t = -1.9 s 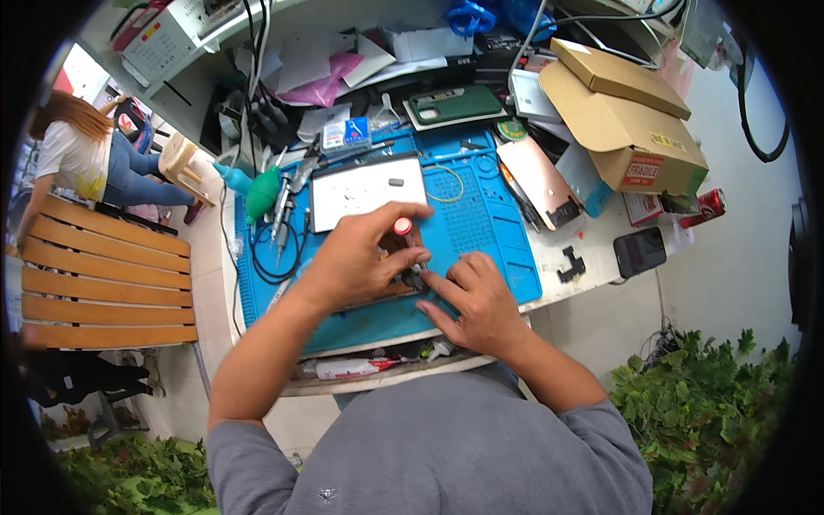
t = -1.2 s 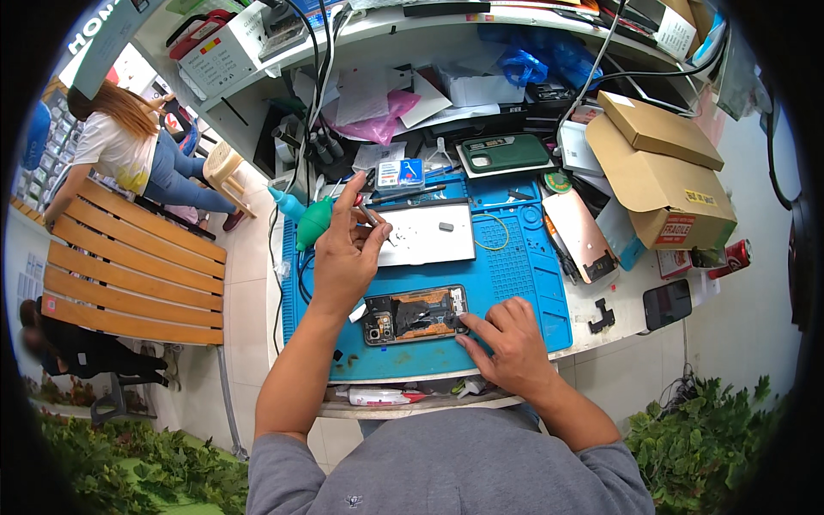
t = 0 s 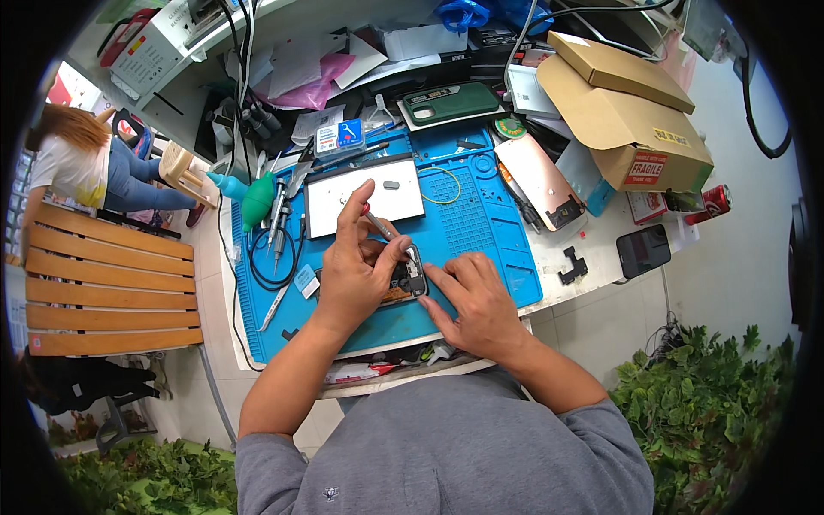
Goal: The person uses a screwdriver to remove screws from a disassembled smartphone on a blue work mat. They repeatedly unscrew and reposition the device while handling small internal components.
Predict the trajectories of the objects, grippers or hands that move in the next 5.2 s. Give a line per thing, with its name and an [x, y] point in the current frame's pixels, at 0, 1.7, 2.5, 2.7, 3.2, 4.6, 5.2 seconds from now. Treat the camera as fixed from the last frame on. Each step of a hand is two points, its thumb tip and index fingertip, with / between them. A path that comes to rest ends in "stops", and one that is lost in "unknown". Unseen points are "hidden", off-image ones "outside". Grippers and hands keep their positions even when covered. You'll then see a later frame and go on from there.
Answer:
silver precision screwdriver with red cap: [382, 230] [388, 230] [403, 246] [398, 237] hidden [303, 184] [338, 159]
disassembled smartphone: [389, 282] [391, 278] [390, 279] [389, 281] [388, 290] [370, 279] [369, 278]
left hand: [401, 243]/[364, 182] [402, 242]/[367, 183] [417, 253]/[402, 207] [414, 254]/[408, 216] [413, 260]/[435, 239] [322, 182]/[308, 166] [353, 164]/[324, 116]

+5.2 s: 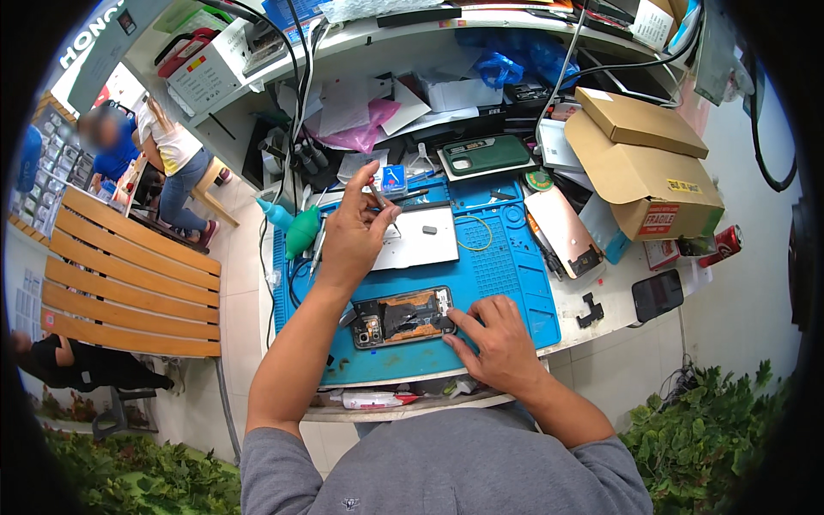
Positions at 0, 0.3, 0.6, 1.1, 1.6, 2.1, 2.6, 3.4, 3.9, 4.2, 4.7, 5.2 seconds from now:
silver precision screwdriver with red cap: [382, 205] [378, 217] [403, 256] [400, 259] [404, 261] [404, 262] [422, 283] hidden hidden hidden [415, 263] [416, 267]
left hand: [396, 211]/[372, 163] [395, 221]/[360, 172] [424, 266]/[389, 217] [422, 266]/[387, 222] [423, 268]/[390, 223] [423, 272]/[390, 224] [436, 290]/[417, 250] [435, 297]/[452, 276] [438, 295]/[456, 277] [438, 293]/[467, 268] [430, 275]/[408, 215] [431, 278]/[419, 227]

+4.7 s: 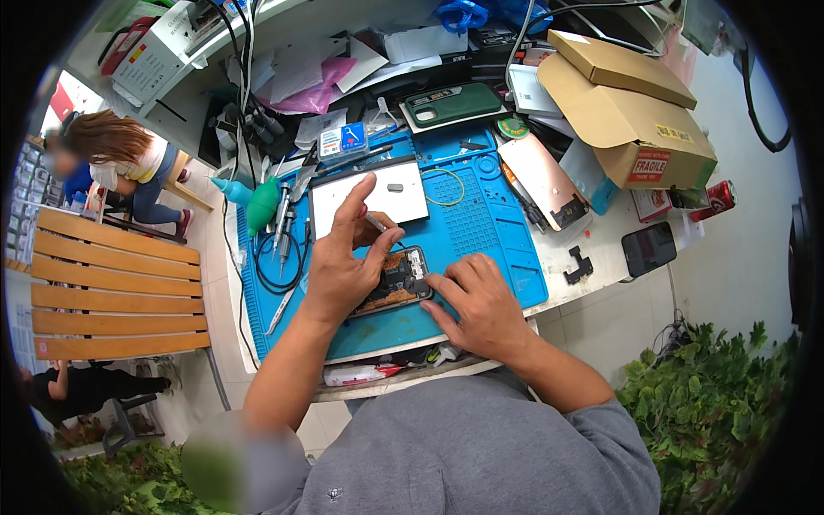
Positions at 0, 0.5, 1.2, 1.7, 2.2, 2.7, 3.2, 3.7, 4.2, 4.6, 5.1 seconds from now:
silver precision screwdriver with red cap: [379, 225] [380, 229] [369, 239] [382, 244] [390, 239] [384, 234] [382, 235] [375, 236] [372, 240] [367, 243] [330, 262]
left hand: [397, 236]/[365, 174] [399, 240]/[378, 185] [372, 242]/[384, 215] [400, 249]/[392, 245] [403, 250]/[391, 245] [397, 249]/[390, 249] [398, 251]/[388, 249] [396, 252]/[386, 251] [393, 251]/[384, 248] [390, 253]/[385, 250] [358, 246]/[363, 241]
right hand: [429, 307]/[432, 281] [428, 306]/[432, 280] [428, 306]/[429, 267] [408, 306]/[414, 255] [407, 309]/[413, 256] [406, 310]/[414, 258] [405, 313]/[414, 261] [404, 317]/[412, 261] [410, 314]/[421, 262] [412, 311]/[422, 263] [412, 307]/[413, 259]

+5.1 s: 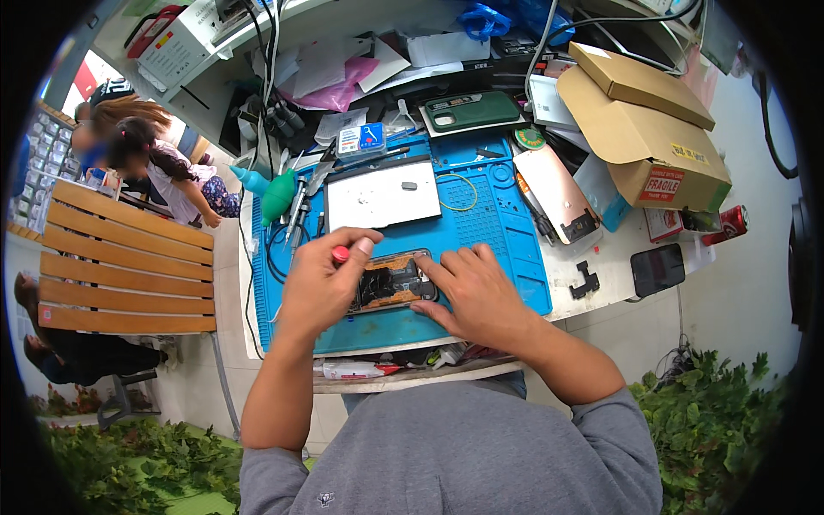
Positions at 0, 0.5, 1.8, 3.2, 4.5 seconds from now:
silver precision screwdriver with red cap: [341, 256] [307, 257] [395, 239] [409, 235] [406, 234]
left hand: [370, 243]/[375, 239] [339, 240]/[347, 242] [397, 248]/[391, 245] [400, 248]/[396, 241] [393, 252]/[395, 245]
right hand: [418, 308]/[423, 260] [420, 282]/[420, 257] stops

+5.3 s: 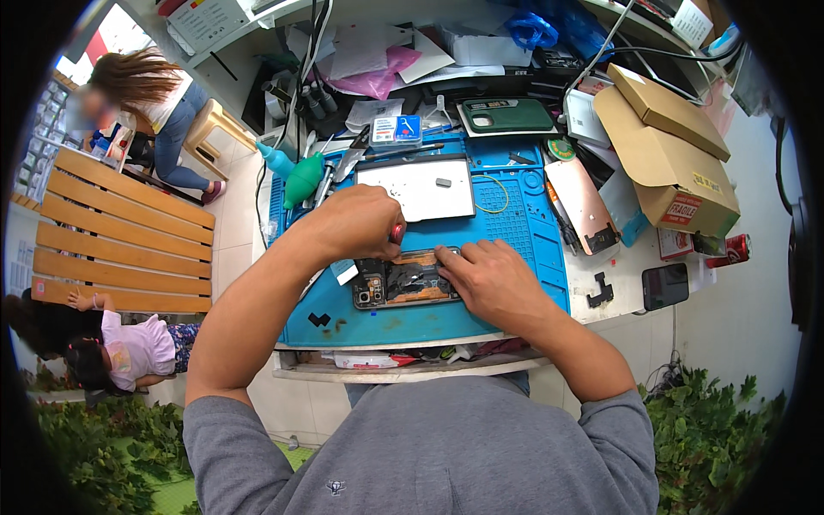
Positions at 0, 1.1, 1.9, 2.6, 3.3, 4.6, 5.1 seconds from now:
silver precision screwdriver with red cap: [398, 234] [342, 177] [368, 174] [357, 180] [362, 179] [408, 257] [414, 259]
left hand: [386, 252]/[390, 244] [361, 185]/[333, 134] [381, 183]/[347, 124] [376, 184]/[321, 137] [382, 182]/[329, 136] [426, 267]/[374, 210] [433, 270]/[390, 214]
right hand: [445, 276]/[441, 255] [455, 278]/[446, 258] [460, 278]/[456, 259] [450, 253]/[451, 228] [411, 215]/[417, 209] [465, 309]/[461, 297] [467, 302]/[460, 287]

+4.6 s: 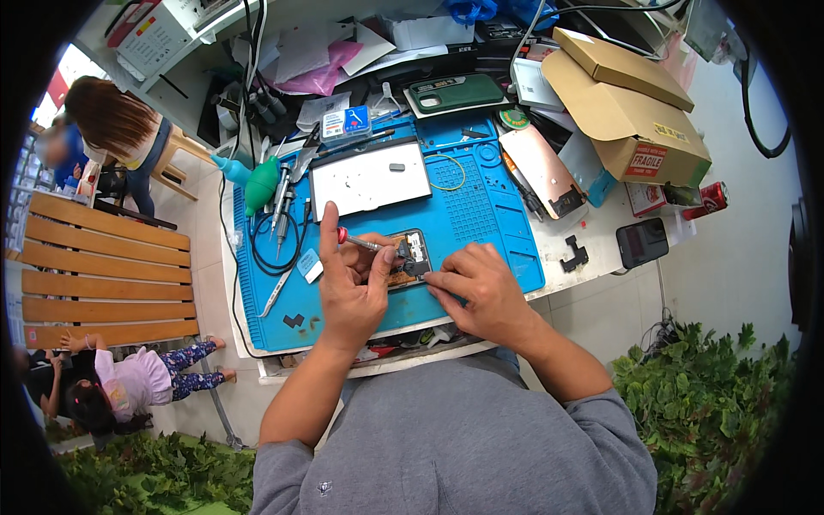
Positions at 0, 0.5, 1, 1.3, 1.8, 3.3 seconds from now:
disassembled smartphone: [385, 264] [378, 264] [379, 264] [379, 265] [380, 265] [399, 273]
left hand: [390, 254]/[328, 203] [397, 256]/[344, 206] [399, 256]/[347, 204] [394, 254]/[337, 206] [397, 258]/[346, 208] [413, 262]/[426, 239]
right hand: [436, 291]/[429, 279] [438, 284]/[428, 269] [432, 284]/[417, 265] [431, 283]/[419, 265] [432, 286]/[426, 271] [431, 295]/[428, 285]

